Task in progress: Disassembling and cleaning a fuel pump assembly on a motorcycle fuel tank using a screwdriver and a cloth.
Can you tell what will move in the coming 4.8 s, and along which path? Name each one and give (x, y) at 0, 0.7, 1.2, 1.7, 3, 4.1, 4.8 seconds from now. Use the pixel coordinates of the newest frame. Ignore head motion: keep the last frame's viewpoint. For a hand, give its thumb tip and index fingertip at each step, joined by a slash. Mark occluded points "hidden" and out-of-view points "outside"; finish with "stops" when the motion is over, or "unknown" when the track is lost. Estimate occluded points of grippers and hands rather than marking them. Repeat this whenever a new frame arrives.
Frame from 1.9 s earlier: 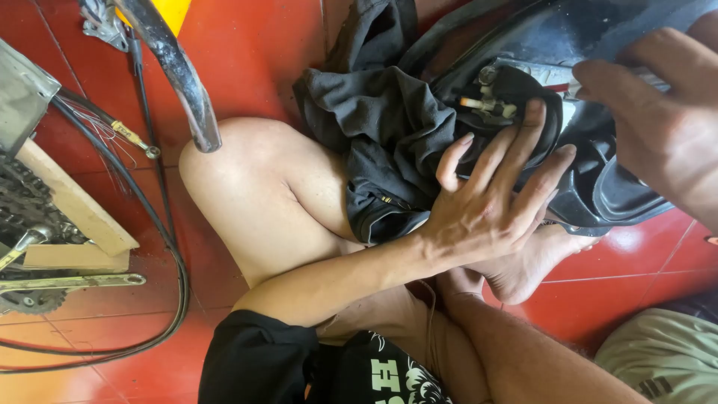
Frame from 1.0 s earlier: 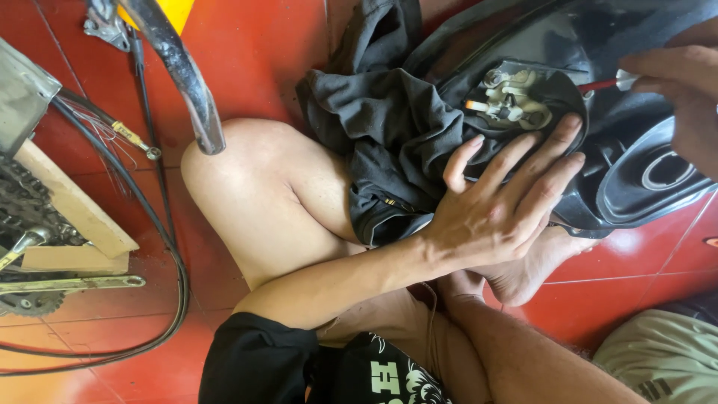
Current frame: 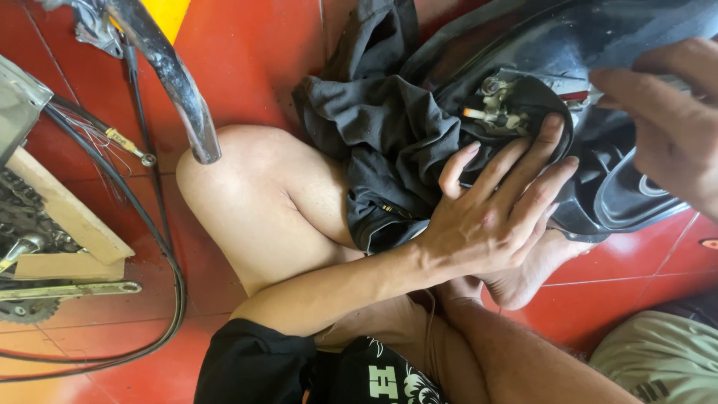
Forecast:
dark grey cloth: (390, 135) (391, 134) (385, 137) (392, 135) (367, 90) (395, 115) (400, 113)
screwdriver with clear handle and red shaft: (617, 92) (607, 68) (602, 114) (598, 129) (627, 157) (553, 246) (559, 247)
left hand: (549, 194)/(566, 157) (550, 192)/(562, 154) (545, 194)/(557, 160) (550, 193)/(562, 160) (494, 162)/(492, 146) (510, 183)/(527, 172) (500, 179)/(511, 159)
right hand: (621, 93)/(601, 75) (626, 75)/(593, 56) (611, 131)/(577, 89) (590, 130)/(567, 98) (619, 179)/(627, 219) (541, 261)/(552, 249) (570, 272)/(575, 256)

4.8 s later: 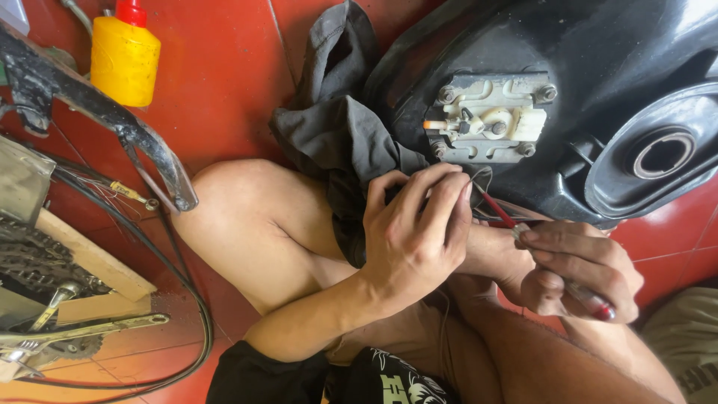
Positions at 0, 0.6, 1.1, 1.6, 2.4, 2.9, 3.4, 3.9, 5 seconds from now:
dark grey cloth: (348, 140) (355, 149) (351, 149) (351, 150) (352, 149) (348, 154) (348, 158) (351, 155) (341, 148)
screwdriver with clear handle and red shaft: (538, 249) (521, 237) (532, 220) (531, 212) (522, 209) (554, 192) (547, 189) (545, 211) (495, 228)
left hand: (461, 189)/(464, 172) (483, 224)/(495, 186) (481, 221)/(490, 177) (505, 224)/(486, 191) (488, 222)/(485, 213) (486, 220)/(495, 192) (485, 222)/(493, 198) (515, 226)/(498, 206) (469, 238)/(452, 216)
right hand: (549, 277)/(559, 257) (520, 254)/(527, 239) (528, 228)/(536, 222) (517, 232)/(540, 230) (523, 221)/(532, 231) (555, 196)/(571, 212) (542, 192)/(586, 199) (542, 232)/(579, 224) (482, 242)/(498, 242)

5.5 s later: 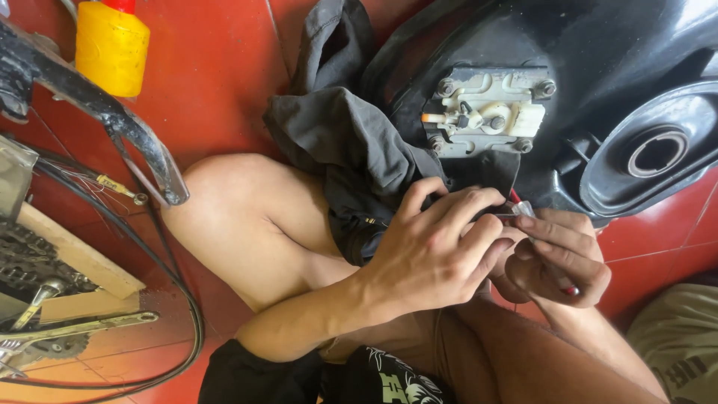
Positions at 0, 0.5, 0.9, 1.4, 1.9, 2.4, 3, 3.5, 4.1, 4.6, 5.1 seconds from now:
screwdriver with clear handle and red shaft: (532, 227) (542, 214) (557, 207) (559, 200) (550, 209) (562, 204) (518, 208) (486, 215) (485, 211) (484, 219) (528, 224)
left hand: (508, 238)/(495, 225) (494, 225)/(490, 224) (494, 225)/(493, 223) (500, 227)/(496, 225) (499, 226)/(504, 218) (497, 225)/(496, 218) (488, 218)/(494, 208) (465, 198)/(478, 151) (459, 199)/(496, 153) (466, 195)/(501, 162) (481, 193)/(505, 165)
right hand: (529, 234)/(550, 242) (547, 227)/(562, 238) (564, 207)/(601, 226) (560, 202)/(600, 221) (546, 211)/(558, 223) (570, 203)/(584, 216) (502, 219)/(513, 239) (483, 228)/(505, 216) (451, 229)/(465, 226) (458, 232)/(471, 229) (519, 235)/(534, 227)

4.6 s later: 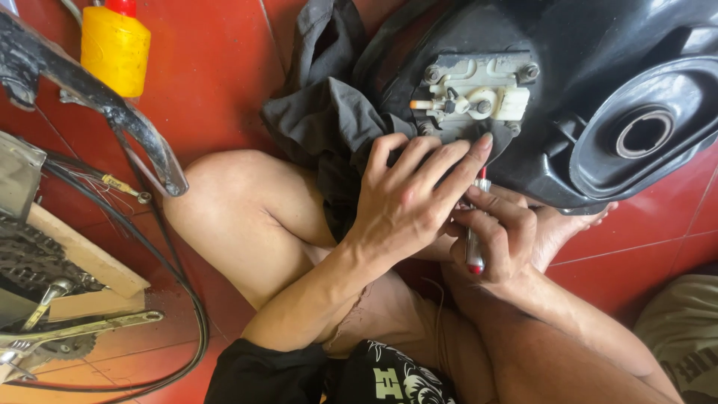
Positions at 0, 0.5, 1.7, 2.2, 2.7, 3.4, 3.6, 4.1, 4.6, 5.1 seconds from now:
dark grey cloth: (341, 129) (345, 126) (342, 130) (340, 131) (342, 129) (333, 130) (329, 128) (321, 121) (325, 117) (343, 127)
screwdriver with clear handle and red shaft: (479, 200) (521, 200) (541, 150) (528, 158) (504, 175) (504, 175) (510, 181) (523, 195) (517, 203) (511, 201)
left hand: (459, 173)/(489, 135) (474, 171)/(493, 139) (470, 180)/(468, 150) (471, 178)/(469, 150) (467, 181)/(460, 154) (481, 177)/(435, 114) (461, 158)/(428, 115) (437, 144)/(432, 136) (444, 140)/(448, 123) (487, 166)/(481, 165)
right hand: (455, 216)/(467, 209) (513, 211)/(527, 203) (541, 154)/(574, 130) (525, 172)/(551, 153) (497, 180)/(514, 169) (503, 179)/(514, 180) (509, 183)/(523, 186) (522, 207)/(540, 212) (523, 222)/(539, 213) (508, 207)/(526, 206)

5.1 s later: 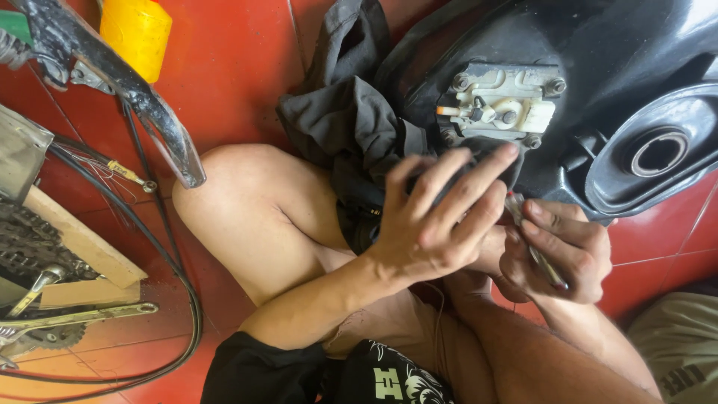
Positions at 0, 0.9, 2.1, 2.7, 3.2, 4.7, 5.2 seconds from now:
dark grey cloth: (359, 132) (359, 135) (371, 141) (373, 142) (372, 144) (374, 140) (375, 139)
screwdriver with clear handle and red shaft: (522, 220) (517, 211) (588, 152) (587, 148) (576, 170) (593, 186) (595, 187)
left hand: (502, 184)/(497, 183) (490, 197)/(507, 153) (533, 205)/(522, 160) (534, 201)/(518, 163) (531, 196)/(520, 168) (534, 208)/(536, 173) (529, 206)/(538, 177)
right hand: (518, 225)/(537, 226) (506, 213)/(529, 225) (574, 151)/(615, 136) (568, 144)/(606, 131) (562, 165)/(606, 158) (577, 172)/(616, 179) (587, 187)/(651, 191)

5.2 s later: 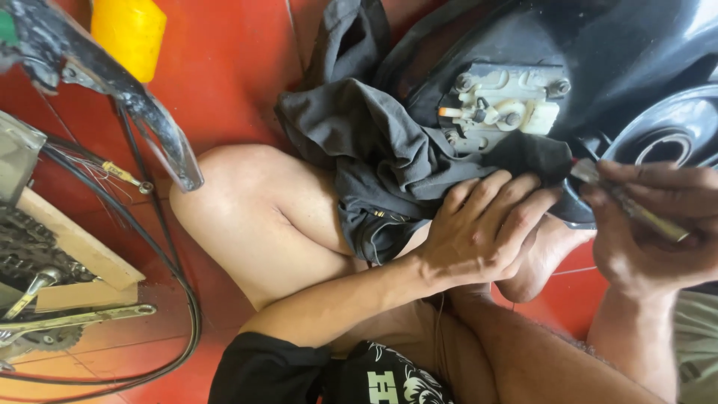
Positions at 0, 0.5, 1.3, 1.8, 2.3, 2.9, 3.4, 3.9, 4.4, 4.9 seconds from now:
screwdriver with clear handle and red shaft: (608, 189) (573, 225) (568, 205) (604, 193) (564, 207) (574, 206) (597, 204) (603, 195) (606, 188) (589, 214)
left hand: (540, 209)/(551, 180) (545, 218)/(553, 187) (542, 213)/(545, 173) (531, 205)/(541, 171) (533, 206)/(534, 174) (525, 204)/(532, 175) (526, 207)/(538, 177) (528, 208)/(541, 182) (523, 205)/(539, 179) (535, 207)/(548, 174)
right hand: (599, 189)/(668, 194) (570, 225)/(603, 243) (561, 200)/(586, 229) (588, 193)/(669, 203) (550, 202)/(562, 220) (561, 204)/(605, 223) (577, 190)/(635, 204) (586, 191)/(648, 199) (588, 180)/(656, 187) (582, 205)/(636, 227)

